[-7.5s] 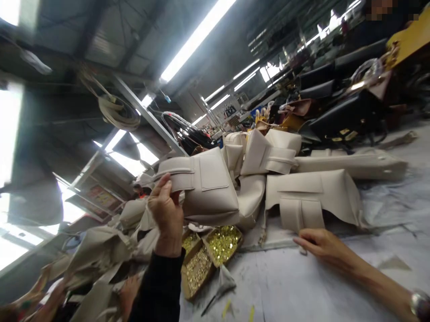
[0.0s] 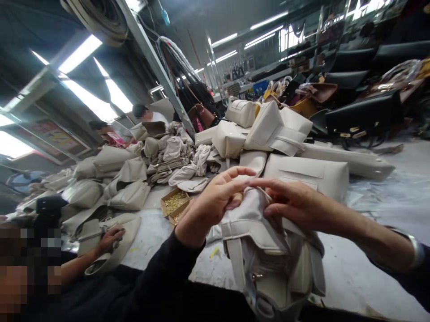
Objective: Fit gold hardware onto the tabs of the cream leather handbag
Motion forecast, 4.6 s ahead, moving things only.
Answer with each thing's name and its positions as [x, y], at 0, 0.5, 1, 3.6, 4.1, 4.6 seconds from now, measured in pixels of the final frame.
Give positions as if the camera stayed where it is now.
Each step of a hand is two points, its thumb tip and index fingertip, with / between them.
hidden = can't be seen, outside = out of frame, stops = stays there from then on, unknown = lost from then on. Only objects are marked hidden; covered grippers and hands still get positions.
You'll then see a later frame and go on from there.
cream zippered inner pouch: [255, 228] [271, 235] [278, 262] hidden hidden hidden
left hand: [256, 181]/[253, 175] [254, 219]/[254, 192] [276, 226]/[277, 227] unknown
right hand: [265, 208]/[247, 184] [269, 207]/[270, 202] [291, 179]/[285, 187] [183, 208]/[184, 204] [171, 200]/[172, 200] [264, 222]/[262, 226]

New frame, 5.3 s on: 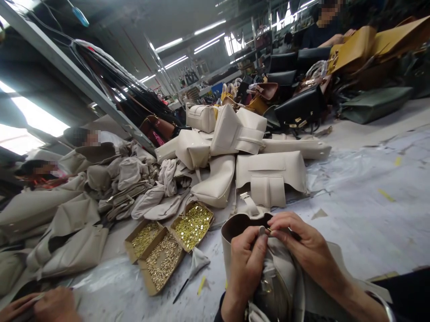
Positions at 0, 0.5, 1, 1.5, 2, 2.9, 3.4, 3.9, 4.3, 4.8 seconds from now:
cream leather handbag: [286, 282] [288, 281] [288, 281] [288, 281] [288, 281] [283, 288] [276, 282] [280, 284] [271, 281] [268, 281]
cream zippered inner pouch: [275, 277] [280, 276] [283, 276] [286, 279] [290, 279] [285, 280] [284, 274] [281, 264] [274, 263] [270, 262]
small gold rivet: [267, 231] [269, 230] [270, 228] [272, 229] [276, 230] hidden hidden hidden hidden hidden
left hand: [264, 235]/[272, 242] [268, 232]/[277, 227] [271, 234]/[280, 228] [272, 234]/[280, 228] [272, 238]/[282, 233] [245, 228]/[245, 207] [256, 222]/[258, 221] [254, 216]/[252, 226] [251, 218]/[246, 223] [245, 237]/[249, 226]
right hand: [274, 230]/[272, 231] [274, 231]/[273, 235] [275, 231]/[275, 235] [277, 231]/[277, 234] [279, 233]/[281, 236] [271, 240]/[268, 250] [268, 229]/[266, 235] [266, 221]/[264, 225] [260, 227]/[258, 232] [255, 222]/[253, 227]

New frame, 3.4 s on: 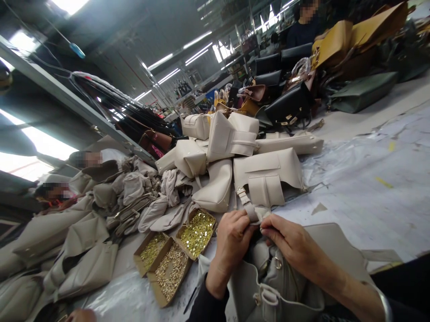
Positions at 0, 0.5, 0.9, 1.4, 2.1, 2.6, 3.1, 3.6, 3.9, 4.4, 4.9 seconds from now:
cream leather handbag: [275, 282] [278, 283] [271, 281] [268, 281] [271, 282] [275, 276] [270, 275] [269, 280] [270, 280] [275, 281] [280, 278]
cream zippered inner pouch: [282, 273] [278, 264] [273, 263] [270, 262] [268, 258] [275, 254] [271, 254] [270, 256] [270, 259] [275, 261] [280, 259]
left hand: [254, 224]/[256, 222] [251, 218]/[250, 228] [249, 220]/[246, 225] [246, 239]/[248, 228] [246, 220]/[246, 230] [252, 217]/[251, 224] [251, 223]/[249, 222] [248, 221]/[245, 221] [248, 221]/[246, 222] [252, 219]/[251, 228] [258, 217]/[255, 227]
right hand: [264, 230]/[263, 236] [262, 221]/[260, 226] [257, 228]/[255, 234] [253, 224]/[251, 229] [254, 220]/[253, 223] [258, 220]/[258, 223] [255, 214]/[251, 216] [253, 223]/[247, 211] [254, 223]/[255, 223] [255, 221]/[258, 221] [260, 220]/[264, 224]

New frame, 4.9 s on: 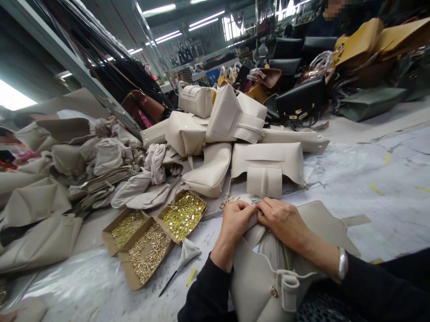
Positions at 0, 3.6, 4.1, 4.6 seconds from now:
cream leather handbag: [277, 270] hidden [270, 266] [268, 267]
cream zippered inner pouch: [275, 250] hidden [266, 243] [264, 242]

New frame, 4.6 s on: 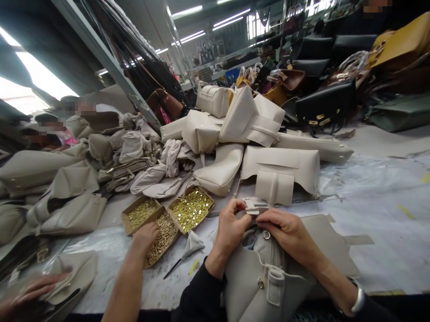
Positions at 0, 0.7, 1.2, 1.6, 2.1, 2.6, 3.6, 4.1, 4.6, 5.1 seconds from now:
left hand: [250, 215]/[248, 211] [252, 215]/[252, 211] [257, 216]/[255, 212] [258, 219]/[256, 213] [260, 219]/[257, 213] [261, 220]/[257, 214] [258, 222]/[255, 216] [256, 224]/[255, 217] [254, 220]/[253, 216] [256, 220]/[253, 215]
right hand: [261, 222]/[255, 225] [261, 222]/[256, 223] [268, 223]/[259, 223] [264, 220]/[261, 222] [268, 221]/[261, 223] [267, 220]/[263, 224] [261, 217]/[264, 210] [260, 218]/[262, 215] [263, 218]/[257, 213] [266, 221]/[260, 216]

